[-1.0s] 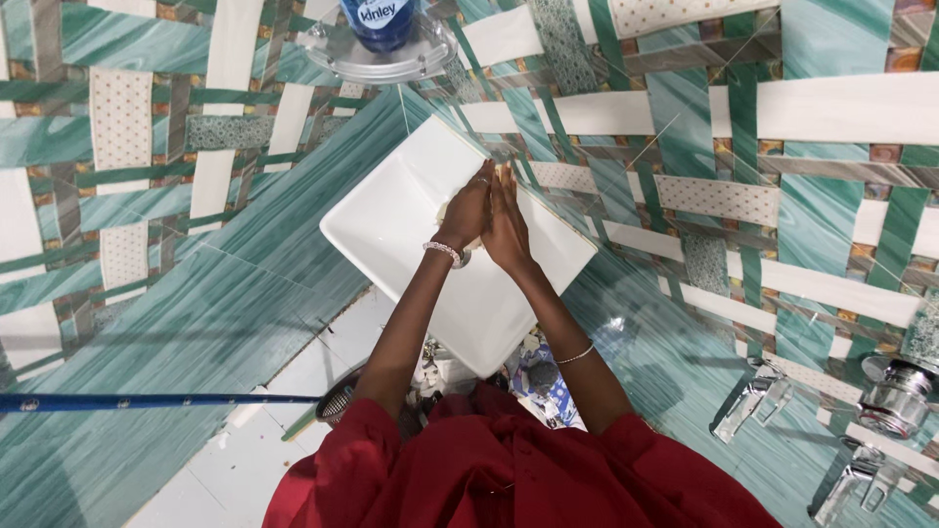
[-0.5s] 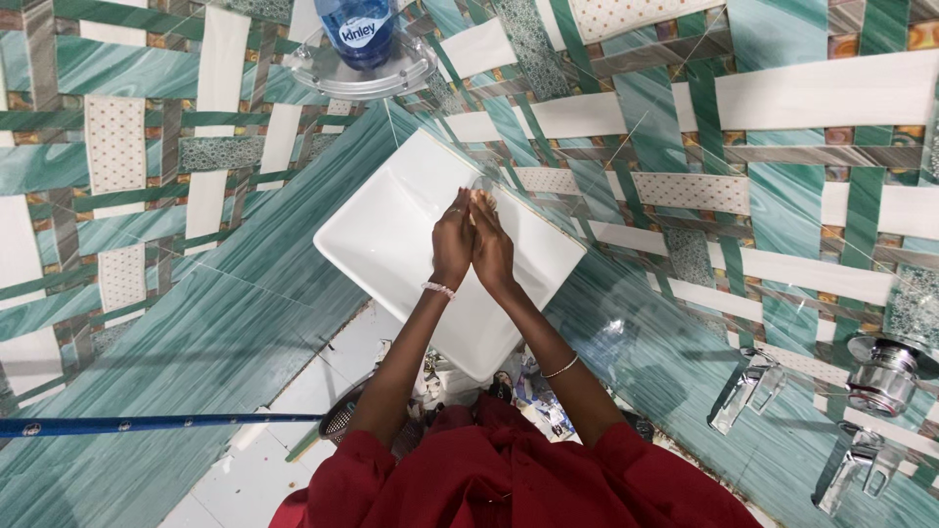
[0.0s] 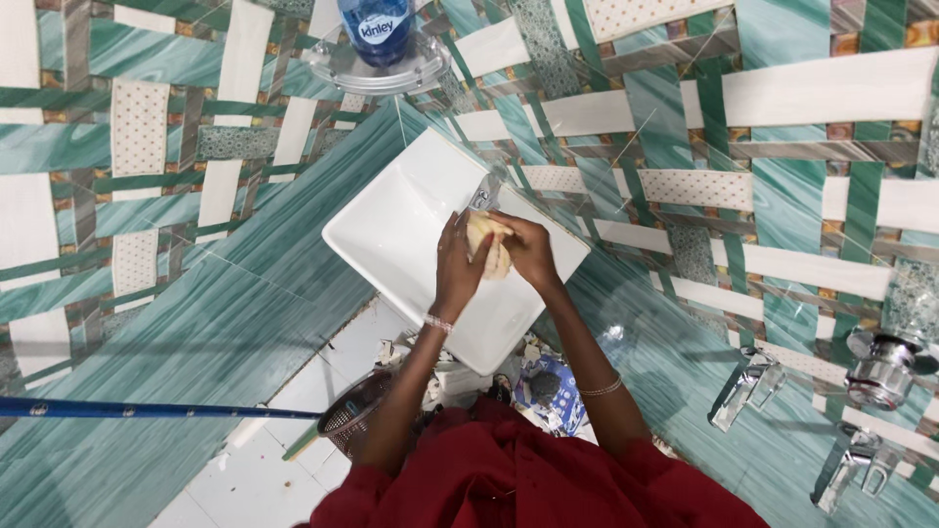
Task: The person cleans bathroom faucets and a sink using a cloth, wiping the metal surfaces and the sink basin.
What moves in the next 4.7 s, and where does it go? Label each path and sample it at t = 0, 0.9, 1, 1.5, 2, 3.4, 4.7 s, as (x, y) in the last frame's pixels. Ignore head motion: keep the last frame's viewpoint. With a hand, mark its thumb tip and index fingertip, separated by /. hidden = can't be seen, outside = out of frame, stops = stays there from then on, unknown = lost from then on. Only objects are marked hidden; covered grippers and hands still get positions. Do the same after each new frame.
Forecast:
beige cleaning cloth: (490, 239) (497, 274) (503, 270) (464, 233) (460, 223) (480, 222) (471, 234)
left hand: (491, 235)/(466, 209) (504, 318)/(498, 282) (490, 308)/(491, 286) (458, 256)/(456, 248) (462, 262)/(463, 250) (474, 229)/(464, 203) (463, 235)/(456, 221)
right hand: (506, 236)/(495, 214) (521, 260)/(499, 259) (527, 256)/(511, 253) (461, 237)/(486, 210) (466, 249)/(471, 209) (476, 237)/(494, 213) (486, 248)/(478, 221)

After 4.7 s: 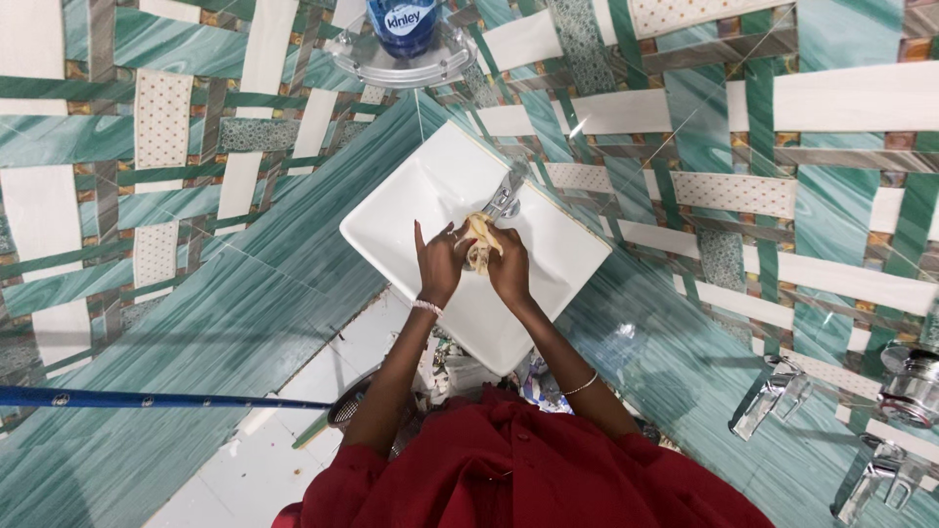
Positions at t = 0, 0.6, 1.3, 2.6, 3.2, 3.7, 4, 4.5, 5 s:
beige cleaning cloth: (481, 239) (528, 269) (512, 214) (500, 232) (504, 259) (516, 226) (515, 215) (516, 224) (504, 243)
left hand: (473, 240)/(468, 225) (501, 267)/(505, 241) (427, 334)/(437, 324) (438, 326)/(448, 320) (431, 337)/(439, 329) (415, 351)/(424, 341) (429, 351)/(439, 341) (426, 346)/(435, 337) (445, 329)/(455, 322)
right hand: (496, 254)/(490, 227) (531, 254)/(536, 231) (523, 190)/(518, 180) (502, 244)/(504, 226) (490, 240)/(492, 234) (526, 229)/(521, 212) (517, 191)/(512, 183) (522, 206)/(516, 198) (507, 232)/(505, 217)

